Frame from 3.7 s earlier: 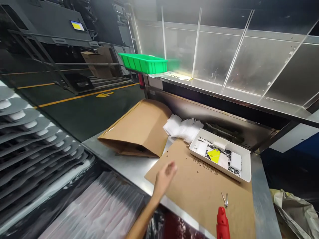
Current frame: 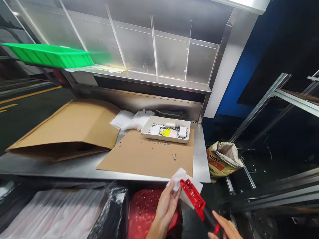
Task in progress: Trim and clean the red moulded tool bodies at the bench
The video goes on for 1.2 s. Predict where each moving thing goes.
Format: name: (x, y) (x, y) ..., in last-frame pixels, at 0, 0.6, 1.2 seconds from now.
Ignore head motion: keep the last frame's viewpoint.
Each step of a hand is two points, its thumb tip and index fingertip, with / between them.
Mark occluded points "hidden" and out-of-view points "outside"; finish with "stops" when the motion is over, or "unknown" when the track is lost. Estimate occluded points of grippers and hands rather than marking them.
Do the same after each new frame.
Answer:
white foam sleeve: (183, 185) (200, 191) (200, 199)
left hand: (175, 184)/(175, 180) (204, 199)/(201, 190) (197, 199)/(202, 195)

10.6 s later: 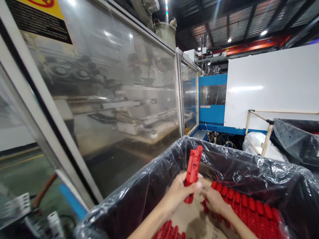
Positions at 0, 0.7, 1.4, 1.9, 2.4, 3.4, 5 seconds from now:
red moulded tool body: (192, 174) (181, 172) (192, 187) (173, 169) (181, 175) (172, 170) (184, 176)
red moulded tool body: hidden (204, 182) (206, 189) (184, 162) (191, 171) (182, 165) (195, 183)
left hand: (206, 185)/(202, 180) (195, 173)/(195, 168) (207, 199)/(207, 187) (182, 166)/(187, 164) (193, 174)/(194, 171) (183, 168)/(188, 165) (194, 187)/(196, 178)

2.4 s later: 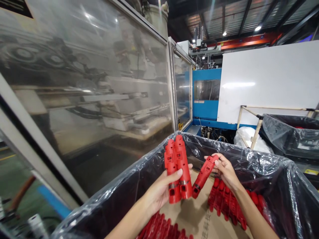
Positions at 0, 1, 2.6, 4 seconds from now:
red moulded tool body: (172, 171) (163, 167) (175, 173) (175, 177)
red moulded tool body: (182, 167) (174, 161) (186, 179) (187, 182)
left hand: (185, 170)/(186, 167) (174, 165)/(179, 161) (185, 184)/(187, 174) (187, 187)/(183, 180)
right hand: (214, 160)/(211, 157) (202, 205)/(202, 201) (260, 161)/(240, 155) unknown

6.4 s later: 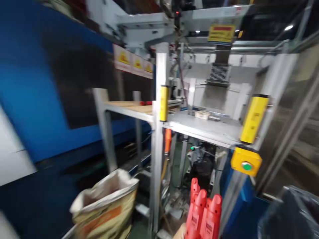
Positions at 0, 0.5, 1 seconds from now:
red moulded tool body: (212, 218) outside hidden
left hand: outside/(201, 197) outside unknown

